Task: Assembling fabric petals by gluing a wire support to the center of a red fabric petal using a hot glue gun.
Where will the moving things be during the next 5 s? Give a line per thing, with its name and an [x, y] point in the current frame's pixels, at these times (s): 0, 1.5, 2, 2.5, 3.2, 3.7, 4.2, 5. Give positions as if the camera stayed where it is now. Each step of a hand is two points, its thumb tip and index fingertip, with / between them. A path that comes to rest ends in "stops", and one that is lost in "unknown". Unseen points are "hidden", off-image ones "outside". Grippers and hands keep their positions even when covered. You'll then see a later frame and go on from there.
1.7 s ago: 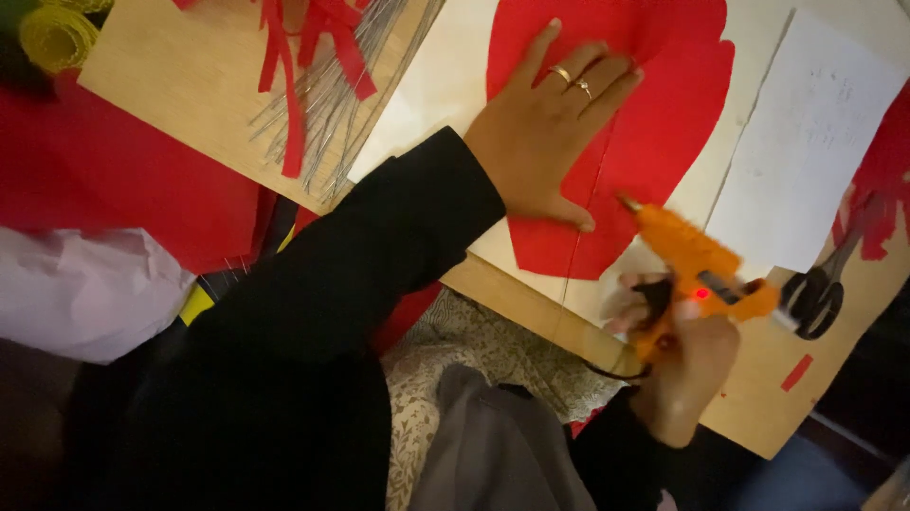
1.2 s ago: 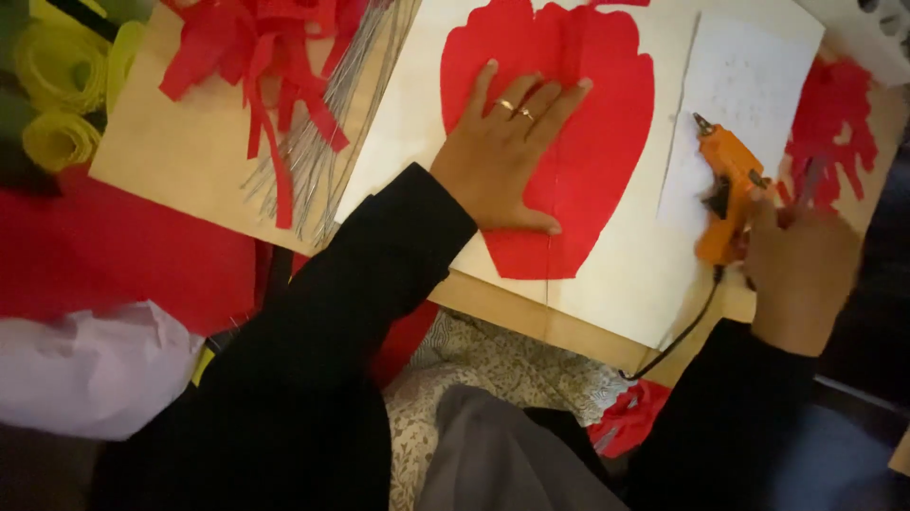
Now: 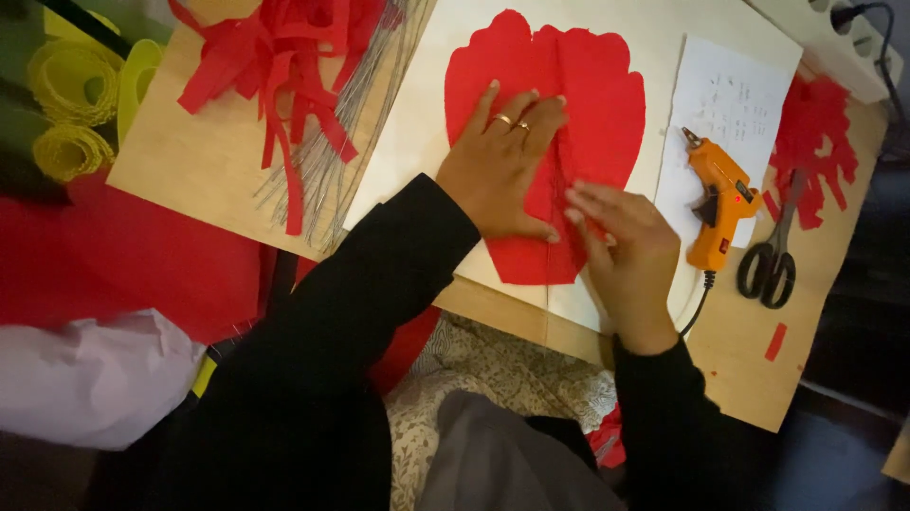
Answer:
narrow red fabric strip: [566, 149] [555, 189] [552, 191] [548, 190] [555, 187] [559, 188] [560, 180] [581, 200]
left hand: [560, 246]/[566, 114] [558, 222]/[561, 120] [559, 228]/[569, 108] [559, 230]/[560, 89] [552, 246]/[568, 98] [550, 250]/[561, 125] [544, 258]/[560, 207] [544, 263]/[564, 183]
right hand: [573, 212]/[569, 192] [587, 220]/[568, 171] [565, 206]/[559, 163] [571, 154]/[552, 119] [534, 229]/[562, 142] [581, 266]/[560, 212] [563, 301]/[549, 257] [596, 256]/[593, 234]

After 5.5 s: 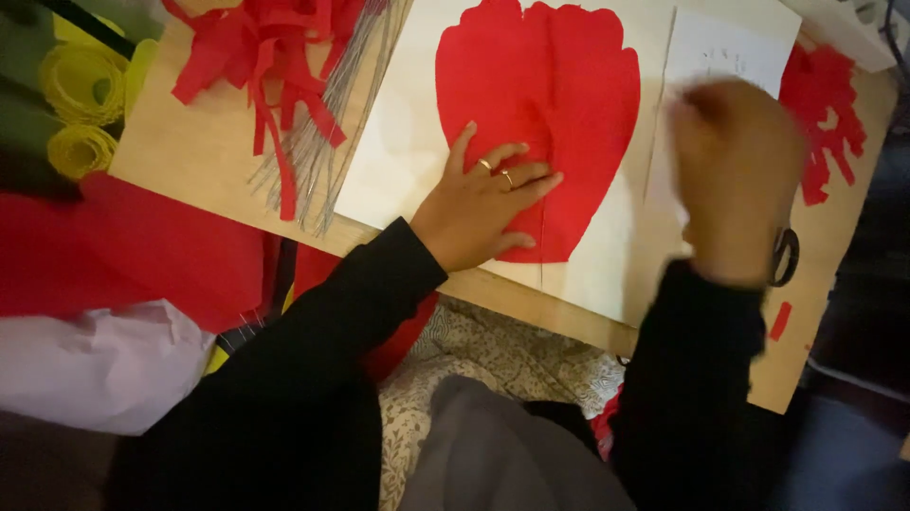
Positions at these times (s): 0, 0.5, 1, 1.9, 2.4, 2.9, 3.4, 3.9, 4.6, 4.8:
orange hot glue gun: [719, 160] [717, 158] [755, 173] [637, 249] [622, 245] [620, 249] [619, 259] stops
left hand: [532, 243]/[558, 175] [550, 241]/[557, 172] [547, 245]/[556, 170] [545, 252]/[555, 167] stops
right hand: [683, 106]/[681, 112] [691, 207]/[710, 219] [731, 245]/[717, 213] [640, 281]/[604, 264] [619, 272]/[592, 263] [615, 274]/[592, 269] [609, 287]/[591, 280] [610, 290]/[592, 288] stops

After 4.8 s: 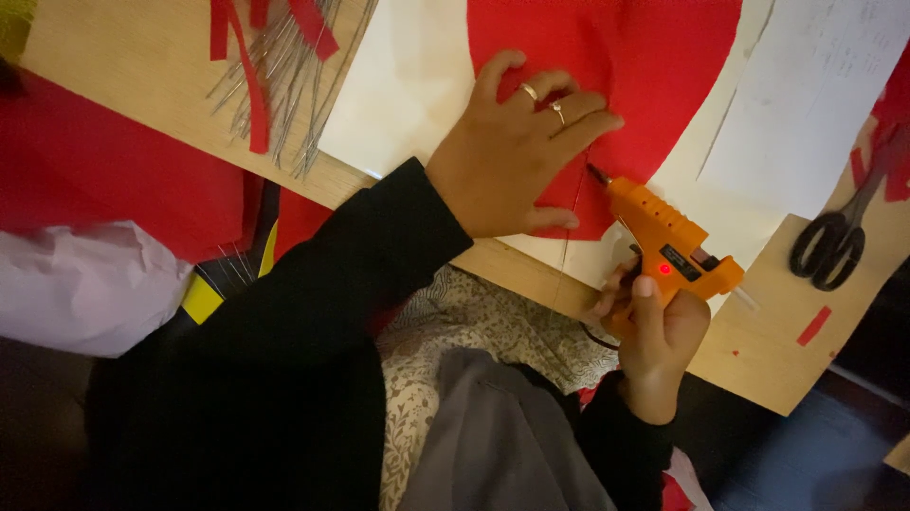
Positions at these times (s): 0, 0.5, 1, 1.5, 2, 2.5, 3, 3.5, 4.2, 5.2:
orange hot glue gun: [665, 246] [666, 246] [664, 251] [662, 252] [661, 255] [657, 262] [659, 264] [659, 267] [653, 274] [649, 275]
right hand: [647, 274]/[623, 272] [643, 275]/[613, 286] [639, 279]/[616, 285] [638, 282]/[616, 284] [636, 282]/[616, 285] [635, 291]/[620, 291] [638, 293]/[623, 293] [636, 293]/[618, 295] [635, 300]/[633, 301] [631, 301]/[621, 317]

